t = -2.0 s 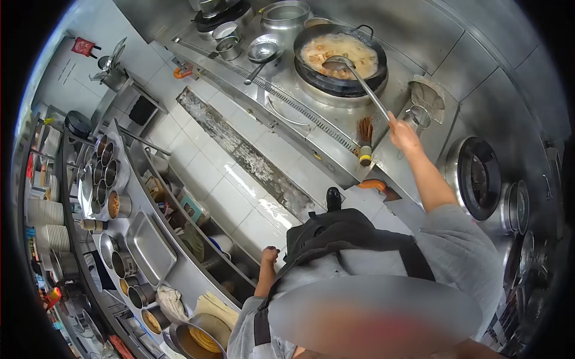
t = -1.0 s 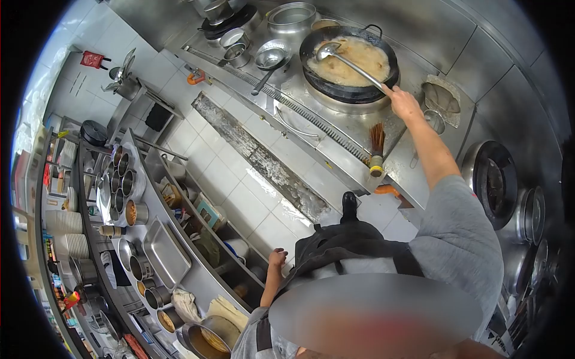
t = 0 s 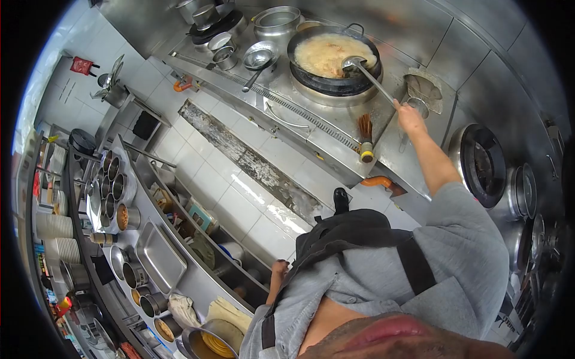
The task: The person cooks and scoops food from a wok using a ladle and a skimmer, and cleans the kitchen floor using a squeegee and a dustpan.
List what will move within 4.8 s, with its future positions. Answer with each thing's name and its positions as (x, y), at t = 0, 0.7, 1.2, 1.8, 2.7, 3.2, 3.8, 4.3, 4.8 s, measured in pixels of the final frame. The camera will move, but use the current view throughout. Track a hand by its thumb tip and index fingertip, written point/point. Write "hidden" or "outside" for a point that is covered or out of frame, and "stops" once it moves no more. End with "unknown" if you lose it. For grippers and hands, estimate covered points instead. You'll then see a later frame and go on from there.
long steel ladle with wooden handle: (376, 83) (369, 58) (349, 68) (351, 56) (362, 75) (352, 67) (345, 46) (359, 93) (355, 70)
left hand: (289, 262)/(289, 262) (292, 248)/(287, 245) (294, 258)/(290, 256) (288, 255)/(283, 251) (292, 262)/(291, 260) (288, 253)/(284, 249) (292, 257)/(288, 253) stops
right hand: (404, 114)/(396, 101) (377, 76)/(378, 72) (351, 75)/(352, 77) (359, 74)/(360, 75) (364, 89)/(364, 90) (358, 74)/(359, 77) (355, 67)/(353, 66) (383, 132)/(381, 111) (359, 95)/(361, 87)

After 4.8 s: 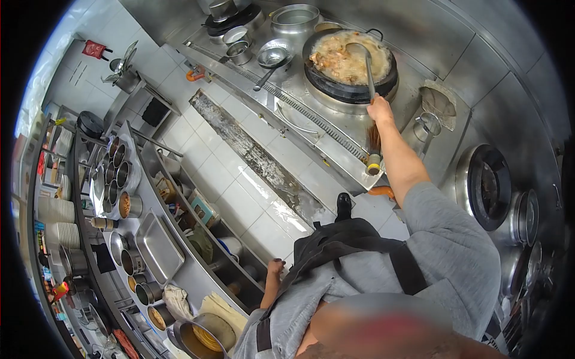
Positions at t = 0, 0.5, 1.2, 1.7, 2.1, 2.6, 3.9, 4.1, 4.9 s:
long steel ladle with wooden handle: (370, 79) (353, 61) (400, 88) (396, 141) (389, 160) stops
red long-handled floor squeegee: hidden hidden hidden hidden (424, 358) (424, 358) (447, 334) (434, 315) (316, 184)
left hand: (286, 262)/(283, 259) (287, 258)/(284, 255) (290, 255)/(288, 253) (288, 213)/(287, 208) (273, 210)/(275, 208) (337, 219)/(340, 214) (410, 317)/(417, 307) (426, 326)/(437, 315) (319, 193)/(314, 187)
right hand: (372, 107)/(374, 99) (386, 89)/(376, 73) (398, 132)/(406, 118) (386, 176)/(395, 168) (358, 293)/(360, 293) (371, 347)/(371, 349) unknown

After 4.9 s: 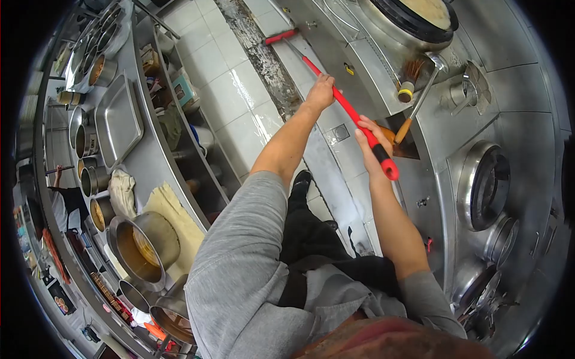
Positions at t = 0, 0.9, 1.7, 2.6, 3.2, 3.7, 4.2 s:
red long-handled floor squeegee: (331, 88) (346, 147) (395, 229) (403, 245) (383, 248) (360, 279) (351, 254)
left hand: (339, 92)/(335, 84) (347, 148)/(340, 148) (394, 258)/(390, 255) (406, 263)/(403, 261) (385, 248)/(385, 241) (364, 282)/(366, 275) (365, 259)/(362, 252)
right hand: (362, 135)/(364, 129) (409, 256)/(409, 263) outside outside (453, 346)/(447, 346) outside outside

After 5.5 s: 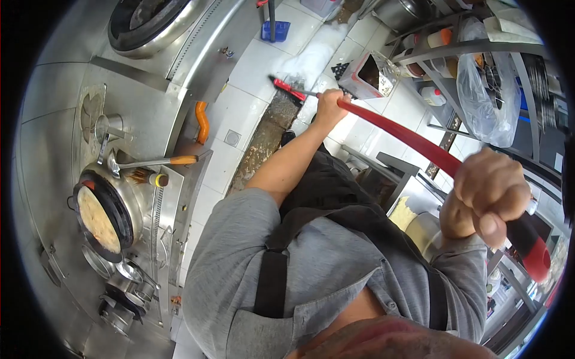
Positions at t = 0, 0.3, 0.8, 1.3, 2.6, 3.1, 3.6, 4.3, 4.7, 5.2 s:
red long-handled floor squeegee: (349, 107) (352, 87) (370, 93) (323, 101) outside outside outside outside outside (360, 14)
blue dustpan with upright handle: (275, 31) (275, 31) (275, 31) (275, 31) (278, 26) (280, 31) (296, 67) (303, 78) (305, 71) (305, 72)
left hand: (349, 96)/(339, 103) (354, 79)/(345, 85) (384, 96)/(372, 93) (304, 105)/(299, 106) (281, 19)/(269, 22) (282, 17)/(277, 17) (298, 53)/(292, 53) (298, 70)/(295, 68) (298, 60)/(295, 58) (307, 54)/(303, 54)
right hand: (487, 223)/(498, 211) (477, 203)/(488, 193) unknown

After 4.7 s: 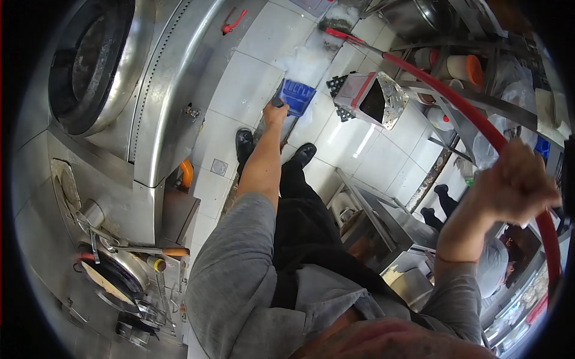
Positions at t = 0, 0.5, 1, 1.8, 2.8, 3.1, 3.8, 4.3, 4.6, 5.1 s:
red long-handled floor squeegee: (402, 65) (389, 96) (410, 133) (367, 158) (368, 154) (365, 179) (357, 204) (358, 228) (333, 240) (337, 227)
blue dustpan with upright handle: (295, 97) (296, 96) (292, 107) (287, 117) (287, 114) (282, 118) (286, 125) (277, 156) (274, 157) (267, 160)
left hand: (286, 105)/(282, 101) (298, 96)/(292, 94) (287, 118)/(282, 113) (280, 126)/(275, 123) (277, 125)/(275, 118) (275, 129)/(272, 122) (275, 146)/(272, 139) (264, 174)/(260, 169) (267, 169)/(263, 163) (254, 178)/(252, 172)

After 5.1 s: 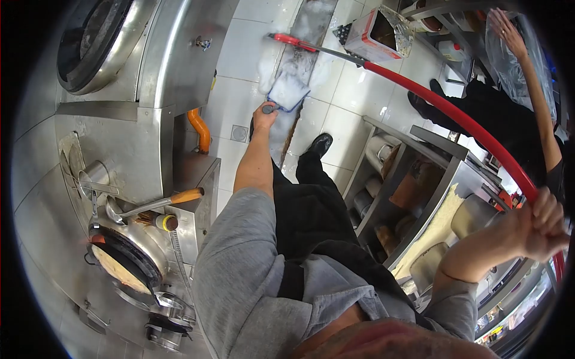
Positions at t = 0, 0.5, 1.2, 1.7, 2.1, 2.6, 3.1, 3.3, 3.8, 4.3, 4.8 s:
red long-handled floor squeegee: (385, 73) (381, 111) (372, 112) outside (362, 53) (349, 106) (359, 120) (362, 119) (401, 98) (428, 85) (378, 40)
blue dustpan with upright handle: (287, 92) (284, 94) (281, 97) (283, 94) (281, 92) (279, 99) (274, 98) (272, 96) (278, 73) (256, 54) (255, 54)
left hand: (276, 111)/(273, 105) (279, 113)/(276, 106) (281, 114)/(275, 109) (280, 112)/(274, 109) (281, 109)/(275, 106) (283, 109)/(277, 105) (300, 101)/(294, 97) (300, 105)/(294, 99) (272, 100)/(266, 96) (257, 75)/(250, 70) (309, 78)/(289, 65)

